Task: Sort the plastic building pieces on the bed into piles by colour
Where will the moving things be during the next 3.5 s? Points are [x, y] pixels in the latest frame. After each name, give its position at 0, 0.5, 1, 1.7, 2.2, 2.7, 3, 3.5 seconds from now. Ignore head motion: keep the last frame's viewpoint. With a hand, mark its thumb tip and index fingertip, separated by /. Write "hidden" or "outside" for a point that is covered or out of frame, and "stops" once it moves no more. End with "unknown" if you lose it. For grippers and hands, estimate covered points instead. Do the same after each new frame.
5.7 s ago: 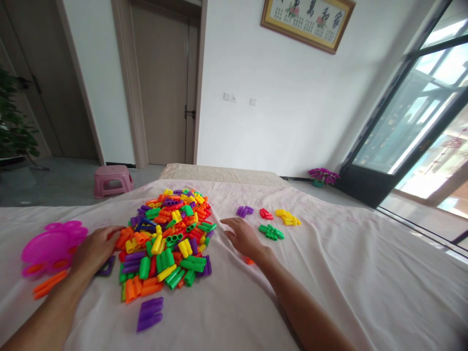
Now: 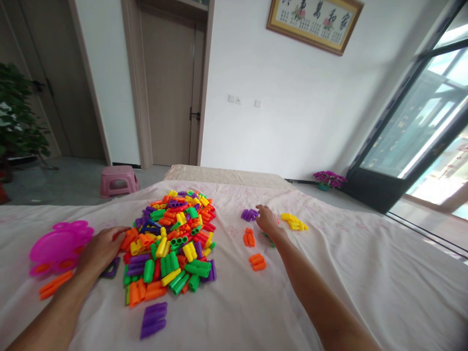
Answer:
small purple tube piece: hidden hidden hidden [205, 236] [223, 225] [228, 218] [238, 207] hidden
right hand: [260, 217]/[257, 208] [254, 219]/[253, 216] [224, 229]/[221, 226] [206, 243]/[210, 240] [228, 226]/[228, 223] [226, 222]/[225, 216] [238, 211]/[236, 210] [221, 220]/[215, 216]

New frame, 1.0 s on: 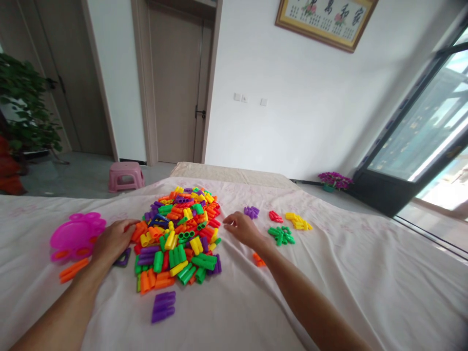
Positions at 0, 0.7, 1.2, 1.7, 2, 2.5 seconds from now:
small purple tube piece: hidden [211, 232] [228, 222] [233, 216] [243, 206] hidden
right hand: [229, 226]/[226, 223] [212, 238]/[216, 236] [233, 223]/[233, 221] [231, 220]/[229, 214] [242, 209]/[241, 208] [226, 217]/[220, 214]

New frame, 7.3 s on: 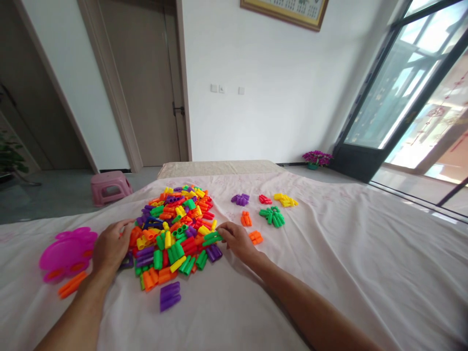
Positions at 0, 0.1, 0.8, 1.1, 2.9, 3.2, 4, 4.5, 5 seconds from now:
green multi-tube piece: [212, 238] [213, 237] [226, 224] [266, 204] hidden hidden hidden hidden hidden
green multi-tube piece: hidden hidden hidden hidden [204, 243] [204, 243] [205, 245] [235, 213] [285, 219]
left hand: [131, 222]/[136, 221] [136, 218]/[141, 217] [203, 242]/[201, 240] [182, 222]/[184, 218] unknown
right hand: [218, 230]/[216, 235] [218, 229]/[217, 234] [225, 218]/[225, 220] [264, 204]/[266, 204] [292, 215]/[289, 210] [289, 214]/[283, 210] [209, 243]/[206, 238] [235, 215]/[234, 214] [284, 215]/[283, 214]

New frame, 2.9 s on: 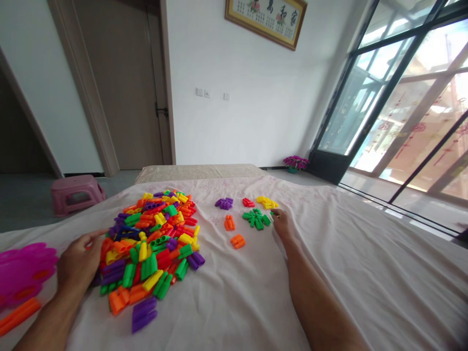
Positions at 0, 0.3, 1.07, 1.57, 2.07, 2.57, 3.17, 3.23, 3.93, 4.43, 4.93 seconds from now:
green multi-tube piece: [186, 251] [186, 251] [186, 253] [218, 217] [266, 220] stops
orange multi-tube piece: hidden hidden hidden hidden hidden [185, 250] [204, 234] [214, 225] [233, 222] stops
right hand: [273, 216]/[270, 212] [269, 216]/[264, 212] [189, 250]/[186, 245] [217, 219]/[216, 219] [265, 216]/[264, 216] [221, 224]/[217, 223] [209, 231]/[205, 232] [217, 223]/[215, 224] [236, 218]/[230, 218] [234, 216]/[229, 215] [224, 221]/[218, 219]

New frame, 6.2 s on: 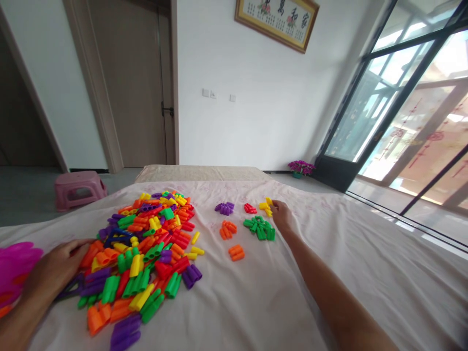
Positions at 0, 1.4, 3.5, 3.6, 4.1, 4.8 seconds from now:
yellow single tube piece: [195, 238] [195, 238] [195, 238] [195, 238] [200, 233] [280, 214]
right hand: [272, 206]/[269, 203] [201, 248]/[191, 245] [242, 214]/[238, 212] [223, 225]/[216, 222] [206, 232]/[202, 230] [282, 216]/[281, 215]

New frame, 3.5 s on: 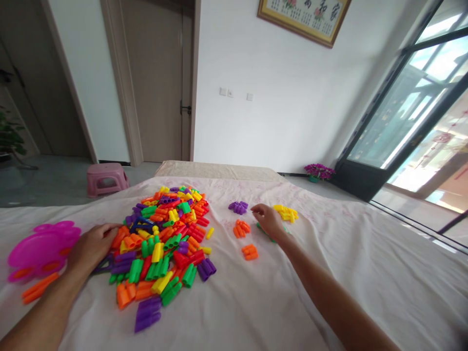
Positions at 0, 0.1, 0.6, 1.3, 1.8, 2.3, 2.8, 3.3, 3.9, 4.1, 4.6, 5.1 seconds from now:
green multi-tube piece: [284, 237] [284, 237] [284, 237] [284, 237] [284, 237] [284, 237] [265, 252] [278, 229] hidden hidden hidden hidden
yellow single tube piece: [210, 233] [210, 233] [215, 229] [296, 219] hidden hidden hidden hidden hidden hidden hidden hidden
small orange tube piece: hidden hidden hidden hidden hidden hidden hidden hidden [202, 222] [202, 222] [203, 223] [246, 225]
right hand: [256, 215]/[252, 212] [237, 224]/[230, 220] [220, 228]/[216, 227] [297, 221]/[297, 219] [278, 211]/[275, 208] [265, 207]/[262, 204] [264, 260]/[259, 250] [274, 232]/[275, 223] [246, 229]/[241, 226] [211, 230]/[208, 225] [204, 235]/[204, 231] [249, 227]/[248, 225]

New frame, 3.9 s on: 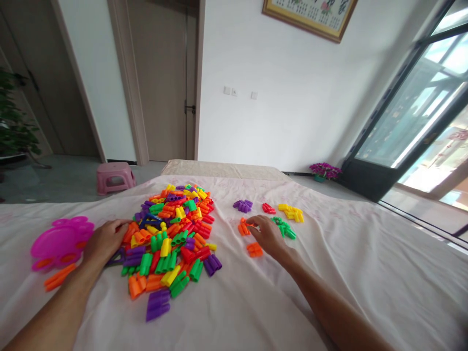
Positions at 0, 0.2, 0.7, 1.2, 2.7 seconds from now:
small orange tube piece: [208, 219] [208, 219] [209, 221] [250, 223] [248, 225]
red tube piece: hidden hidden hidden [208, 220] [239, 203]
right hand: [250, 227]/[246, 225] [216, 228]/[213, 223] [210, 232]/[209, 229] [254, 226]/[252, 223] [240, 208]/[238, 204]

